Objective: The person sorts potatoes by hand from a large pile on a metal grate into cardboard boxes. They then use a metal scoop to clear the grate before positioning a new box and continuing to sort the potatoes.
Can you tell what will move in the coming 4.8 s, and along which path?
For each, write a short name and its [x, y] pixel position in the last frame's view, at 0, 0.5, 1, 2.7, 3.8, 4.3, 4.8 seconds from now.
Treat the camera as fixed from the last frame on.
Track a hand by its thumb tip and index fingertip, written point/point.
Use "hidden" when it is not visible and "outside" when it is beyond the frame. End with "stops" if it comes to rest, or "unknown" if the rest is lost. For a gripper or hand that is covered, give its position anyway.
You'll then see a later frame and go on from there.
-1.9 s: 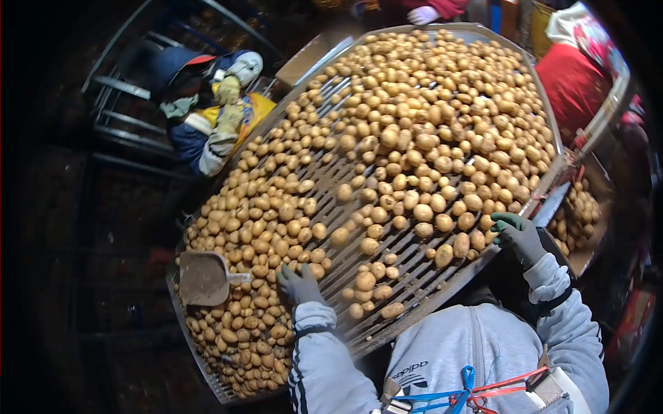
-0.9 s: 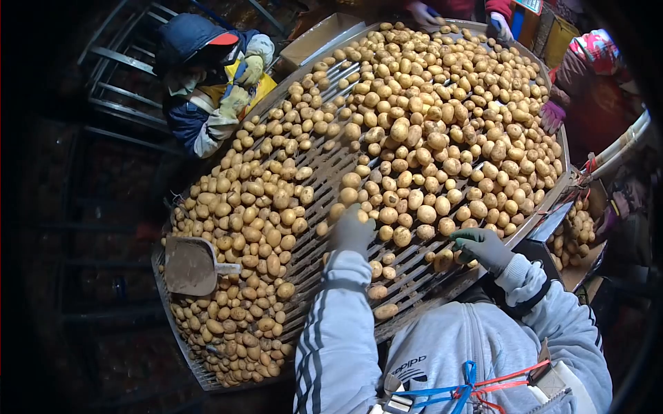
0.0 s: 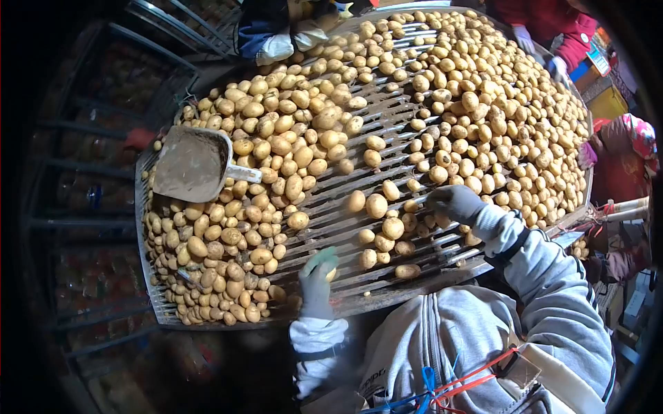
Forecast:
yellow potato: hidden hidden hidden [533, 254] [587, 272] hidden hidden
large yellow potato: hidden hidden hidden [546, 248] [585, 288] hidden hidden
brownish potato: hidden hidden hidden [546, 274] [567, 314] [562, 353] hidden
left hand: [331, 263]/[331, 250] [377, 246]/[377, 239] [394, 215]/[386, 195] [545, 249]/[543, 242] [578, 265]/[583, 253] [520, 227]/[520, 221] [473, 200]/[469, 176]
right hand: [433, 206]/[429, 202] [400, 243]/[392, 221] [473, 215]/[467, 209] [553, 250]/[535, 247] [583, 305]/[573, 296] [572, 356]/[570, 353] [546, 294]/[540, 288]

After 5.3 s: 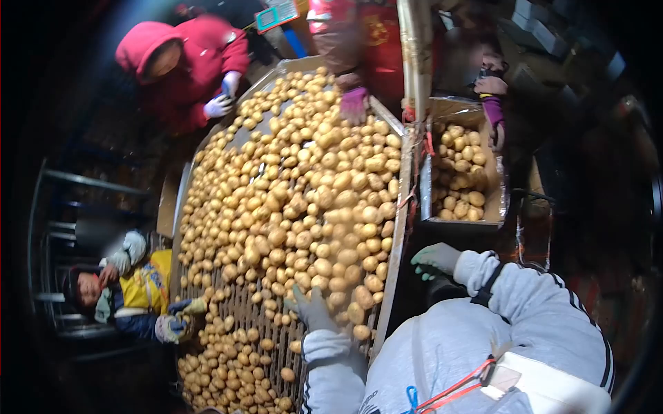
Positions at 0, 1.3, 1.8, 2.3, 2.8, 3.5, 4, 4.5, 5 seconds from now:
plastic-lined cardboard box of potatoes: [464, 168] [458, 171] [461, 183] [458, 171] stops
oval potato: hidden hidden hidden hidden hidden [356, 225] [382, 249] hidden hidden
large yellow potato: hidden hidden hidden hidden hidden [260, 245] [355, 245] hidden hidden
left hand: [318, 287]/[297, 282] [429, 209]/[432, 208] [427, 220]/[430, 219] [345, 218]/[341, 213] [344, 231]/[334, 225] [260, 243]/[255, 238] [341, 244]/[337, 230] [279, 218]/[269, 213] [281, 223]/[268, 213]
right hand: [418, 258]/[414, 264] [498, 213]/[494, 208] [502, 212]/[497, 207] [532, 189]/[528, 191] [416, 202]/[410, 204] [347, 209]/[343, 220] [354, 228]/[353, 248] [409, 177]/[401, 180] [322, 225]/[321, 232]

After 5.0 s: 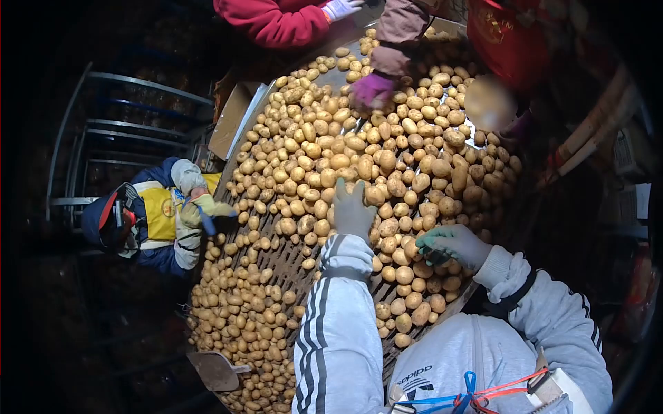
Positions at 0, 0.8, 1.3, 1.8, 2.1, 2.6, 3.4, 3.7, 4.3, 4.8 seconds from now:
large yellow potato: hidden [379, 197] [465, 229] hidden hidden hidden hidden hidden hidden hidden
left hand: [371, 205]/[360, 187] [390, 206]/[383, 186] [474, 244]/[470, 216] [414, 245]/[401, 226] [457, 239]/[446, 217] [321, 344]/[304, 344] [288, 381]/[278, 385] [271, 361]/[262, 371] [317, 314]/[305, 300] [505, 294]/[505, 281]
right hand: [430, 242]/[421, 246] [460, 244]/[449, 247] [489, 268]/[481, 274] [519, 281]/[508, 281] [507, 287]/[501, 280] [450, 311]/[443, 315] [383, 292]/[384, 278] [391, 293]/[384, 278] [396, 307]/[396, 288] [577, 290]/[579, 282]

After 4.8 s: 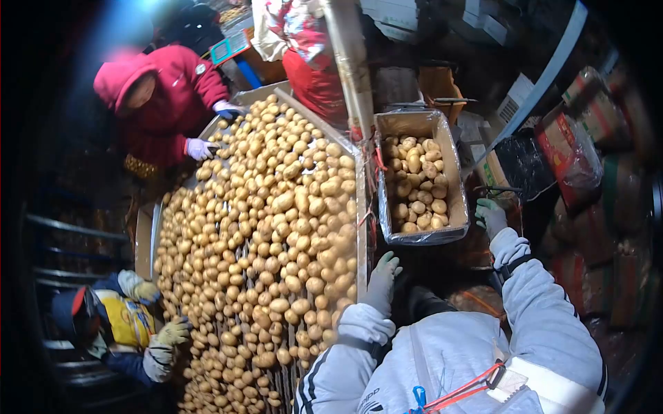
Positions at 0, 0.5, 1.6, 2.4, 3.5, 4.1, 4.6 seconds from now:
plastic-lined cardboard box of potatoes: [418, 178] [422, 169] [416, 171] [427, 194] [476, 213] [482, 242] [482, 242]
left hand: [394, 260]/[391, 252] [403, 213]/[403, 211] [401, 231]/[412, 241] [400, 244]/[406, 247] [414, 215]/[415, 218] [431, 221]/[427, 234] [428, 229]/[425, 242]
right hand: [476, 207]/[476, 200] [469, 193]/[467, 188] [418, 118]/[414, 113] [447, 142]/[450, 142] [542, 197]/[548, 200] [545, 241]/[551, 247] [544, 242]/[550, 246]

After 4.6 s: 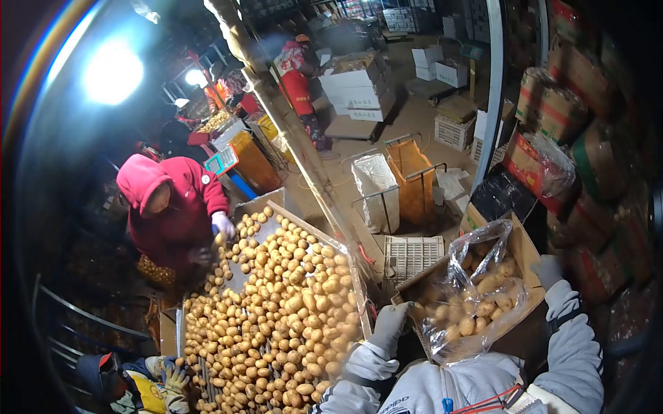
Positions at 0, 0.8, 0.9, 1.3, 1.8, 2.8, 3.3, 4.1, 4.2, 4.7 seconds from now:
plastic-lined cardboard box of potatoes: [471, 293] [474, 291] [477, 285] [484, 232] [492, 230] [489, 209] [456, 174] [420, 147] [399, 142] [338, 110]
left hand: [411, 301]/[411, 312] [412, 297]/[415, 309] [412, 293]/[414, 304] [410, 276]/[413, 285] [409, 280]/[411, 287] [406, 226]/[406, 238] [384, 186]/[380, 192] [360, 151]/[364, 156] [362, 152]/[365, 156] [297, 273]/[292, 264]
right hand: [532, 266]/[539, 267] [533, 266]/[538, 268] [532, 264]/[538, 266] [530, 256]/[538, 258] [530, 255]/[537, 257] [539, 246]/[548, 252] [501, 180]/[507, 182] [468, 140]/[467, 139] [455, 124]/[454, 125] [452, 175]/[454, 181]

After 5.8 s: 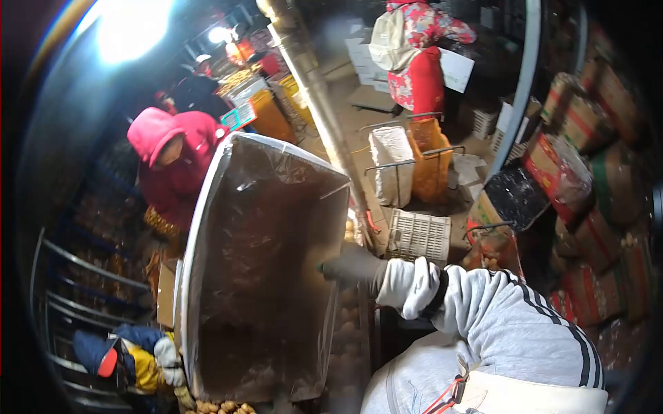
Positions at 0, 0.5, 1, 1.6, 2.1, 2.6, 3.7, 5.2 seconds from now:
empty plastic-lined white cardboard box: [267, 269] [397, 246] [452, 222] [412, 244] [414, 235] stops
left hand: [282, 379]/[260, 370] [359, 392]/[325, 362] [378, 342]/[371, 328] [346, 353]/[338, 347] [306, 366]/[299, 365] [307, 322]/[284, 322] [269, 403]/[262, 407] [260, 412]/[252, 410]
right hand: [318, 264]/[322, 271] [474, 268]/[467, 266] [501, 216]/[502, 216] [437, 223]/[438, 223] [444, 194]/[443, 195] [327, 288]/[329, 290] [327, 379]/[336, 380] [325, 394]/[318, 392]

